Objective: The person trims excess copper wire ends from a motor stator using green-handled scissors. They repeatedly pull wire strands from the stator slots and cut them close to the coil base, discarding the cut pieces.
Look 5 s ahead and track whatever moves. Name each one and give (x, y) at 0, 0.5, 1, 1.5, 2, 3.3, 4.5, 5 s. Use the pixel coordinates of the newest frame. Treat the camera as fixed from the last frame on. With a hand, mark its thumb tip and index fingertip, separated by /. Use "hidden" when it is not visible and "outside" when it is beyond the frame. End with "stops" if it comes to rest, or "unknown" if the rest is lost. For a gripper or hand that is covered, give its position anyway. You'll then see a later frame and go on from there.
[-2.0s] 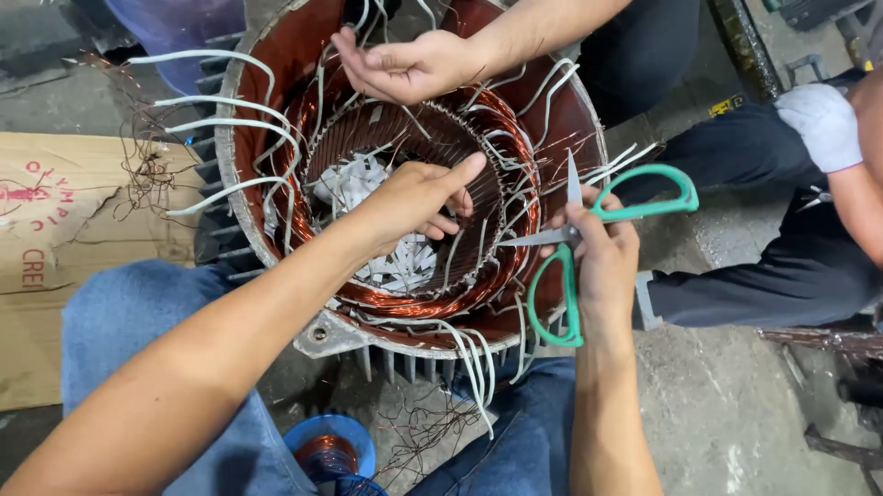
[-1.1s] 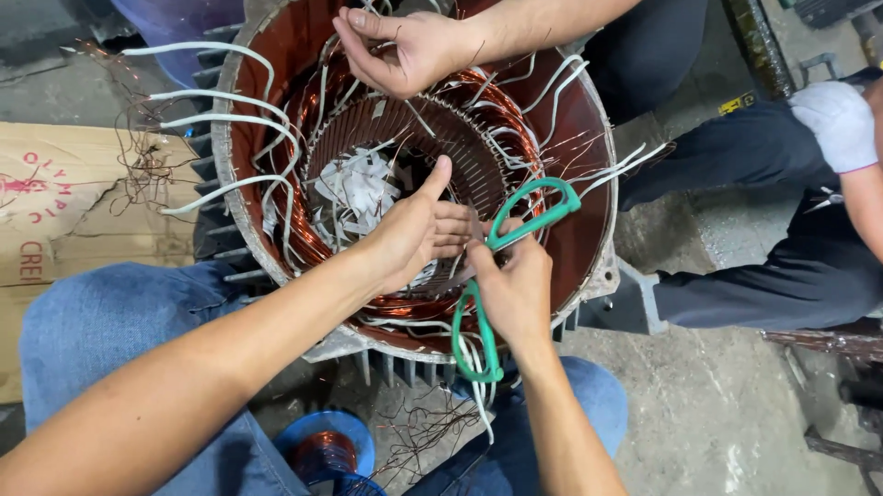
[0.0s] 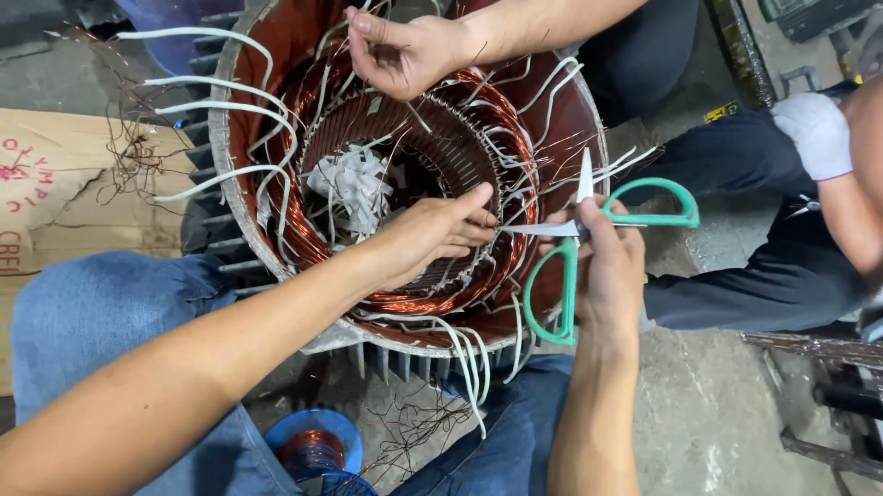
green-handled scissors: (581, 227) (560, 215) (537, 249) (561, 269) (565, 237) (587, 207) (640, 239) (516, 251)
left hand: (491, 180)/(496, 220) (499, 191)/(495, 225) (467, 157)/(484, 213) (493, 177)/(485, 217) (485, 149)/(483, 207) (504, 180)/(494, 202) (393, 61)/(398, 77) (409, 201)/(398, 226)
right hand: (588, 203)/(577, 199) (558, 187)/(555, 179) (528, 227)/(525, 224) (547, 241)/(539, 237) (547, 233)/(558, 211) (571, 199)/(590, 189) (624, 227)/(645, 225) (509, 238)/(507, 217)

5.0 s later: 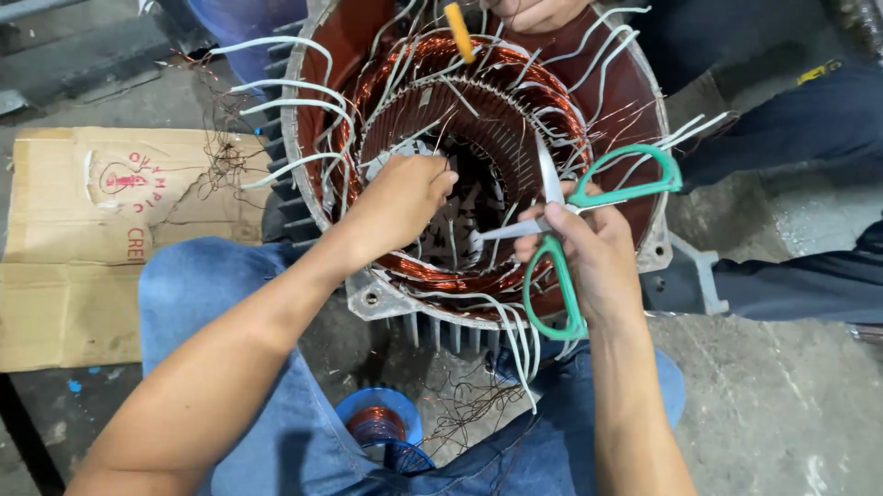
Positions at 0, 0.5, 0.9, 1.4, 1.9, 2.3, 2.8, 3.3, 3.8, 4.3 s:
green-handled scissors: (559, 220) (544, 188) (575, 185) (543, 236) (509, 247) (713, 226) (692, 290) (719, 281) (616, 245) (627, 217)
left hand: (453, 177)/(443, 202) (494, 157)/(496, 185) (482, 157)/(491, 183) (462, 176)/(465, 197) (482, 183)/(485, 196) (502, 220)/(512, 221) (504, 310)/(518, 328) (533, 249)/(537, 262) (526, 246)/(527, 261) (505, 248)/(517, 254)
right hand: (550, 206)/(550, 188) (527, 180)/(538, 166) (557, 175)/(574, 162) (529, 217)/(521, 216) (486, 242)/(478, 248) (726, 205)/(702, 201) (668, 311)/(643, 288) (690, 265)/(685, 248) (565, 218)/(569, 221) (594, 195)/(620, 162)

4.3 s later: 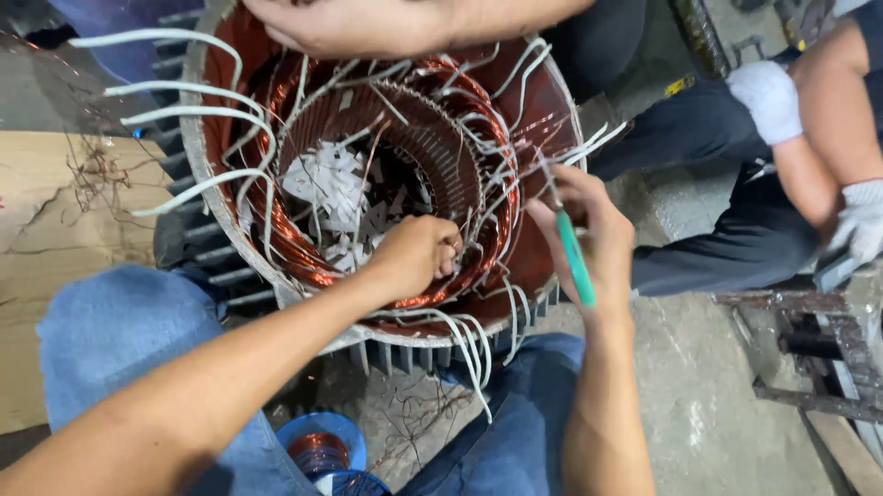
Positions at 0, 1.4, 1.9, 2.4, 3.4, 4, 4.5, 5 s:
green-handled scissors: (564, 225) (513, 288) (506, 290) (510, 287) (499, 293) (491, 249) (486, 255) (492, 251)
left hand: (447, 257)/(459, 262) (476, 239)/(502, 218) (473, 234)/(500, 212) (472, 242)/(499, 219) (459, 238)/(481, 236) (415, 217)/(438, 195) (425, 224)/(445, 187) (428, 233)/(449, 188)
right hand: (534, 205)/(554, 173) (499, 270)/(498, 228) (499, 273)/(491, 239) (505, 267)/(498, 237) (486, 277)/(485, 242) (460, 208)/(452, 196) (448, 230)/(438, 217) (459, 221)/(451, 203)

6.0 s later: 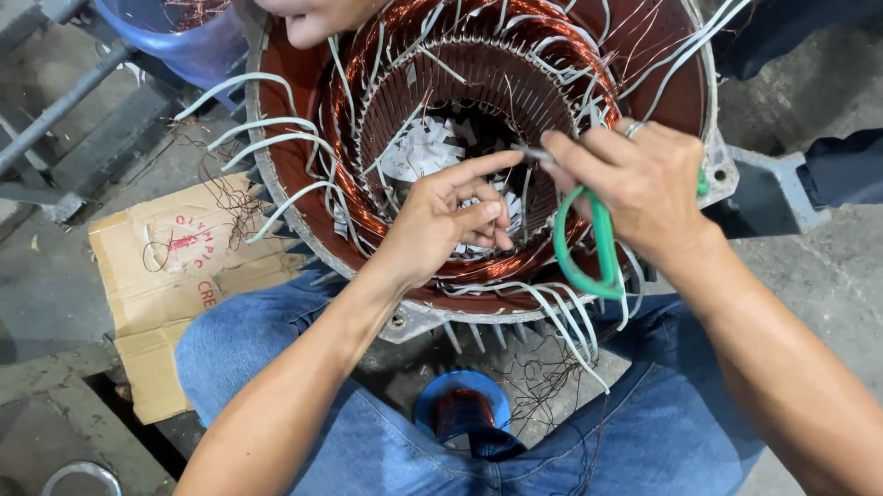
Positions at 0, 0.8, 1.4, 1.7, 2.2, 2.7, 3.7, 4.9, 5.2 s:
green-handled scissors: (596, 197) (662, 249) (530, 318) (528, 337) (508, 354) (504, 358) (508, 340) (515, 353) (511, 355)
left hand: (497, 204)/(517, 156) (464, 208)/(475, 236) (472, 274)/(496, 244) (464, 279)/(487, 240) (455, 276)/(486, 245) (449, 276)/(485, 247) (442, 266)/(485, 243) (476, 267)/(501, 259) (484, 265)/(504, 254)
right hand: (558, 168)/(555, 148) (652, 181)/(614, 214) (496, 285)/(481, 283) (478, 304)/(465, 295) (469, 306)/(458, 308) (462, 313)/(461, 352) (475, 297)/(470, 314) (491, 303)/(493, 329) (489, 304)/(485, 325)

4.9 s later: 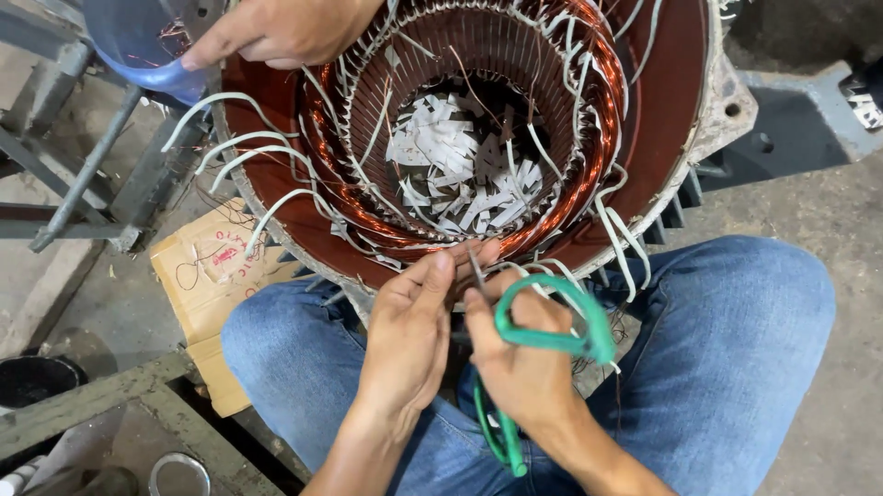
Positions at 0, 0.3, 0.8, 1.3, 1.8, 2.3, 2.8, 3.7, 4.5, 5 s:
green-handled scissors: (501, 342) (495, 344) (647, 309) (732, 265) (647, 237) (601, 209) (589, 207) (608, 212) (615, 222) (667, 261)
left hand: (447, 258)/(478, 245) (455, 255)/(480, 239) (415, 239)/(420, 236) (531, 295)/(560, 283) (562, 332)/(552, 238) (551, 341)/(521, 269) (539, 346)/(541, 258) (557, 347)/(537, 274) (557, 335)/(520, 282) (556, 332)/(521, 272)
right hand: (472, 293)/(476, 319) (467, 294)/(466, 316) (593, 259)/(595, 275) (692, 282)/(668, 284) (602, 279)/(626, 278) (557, 256)/(604, 207) (560, 262)/(614, 210) (568, 246)/(608, 215) (575, 228)/(604, 223) (629, 292)/(620, 265)

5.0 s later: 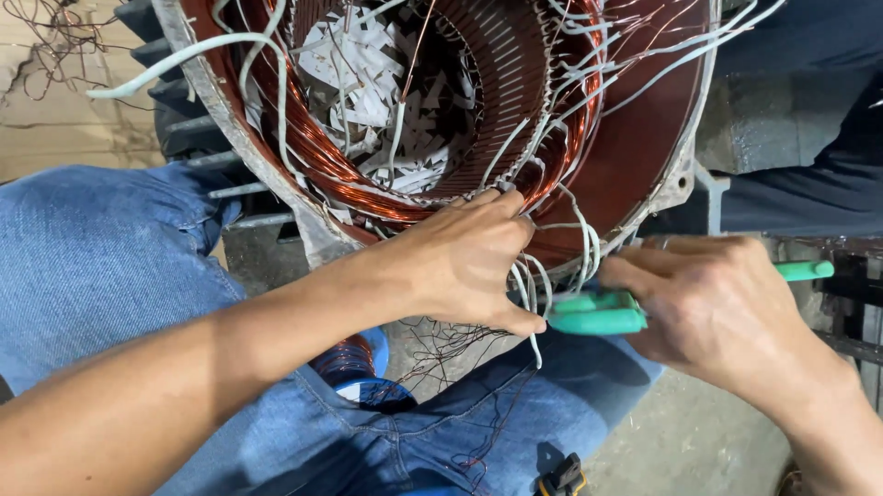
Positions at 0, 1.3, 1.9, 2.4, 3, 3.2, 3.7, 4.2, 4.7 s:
green-handled scissors: (648, 299) (586, 265) (579, 252) (570, 251) (656, 254) (609, 262) (610, 254) (681, 218) (711, 243)
left hand: (535, 337)/(500, 266) (541, 196)/(542, 216) (526, 183)/(548, 199) (523, 181)/(527, 215) (562, 199)/(587, 204) (563, 203)/(589, 193) (557, 187)/(580, 179) (556, 191)/(581, 186) (564, 228)/(576, 225)
right hand: (598, 314)/(609, 290) (569, 228)/(571, 205) (564, 212)/(563, 198) (549, 214)/(552, 213) (644, 207)/(646, 198) (601, 221)/(597, 210) (590, 221)/(588, 212) (682, 174)/(678, 177) (688, 211)/(686, 208)

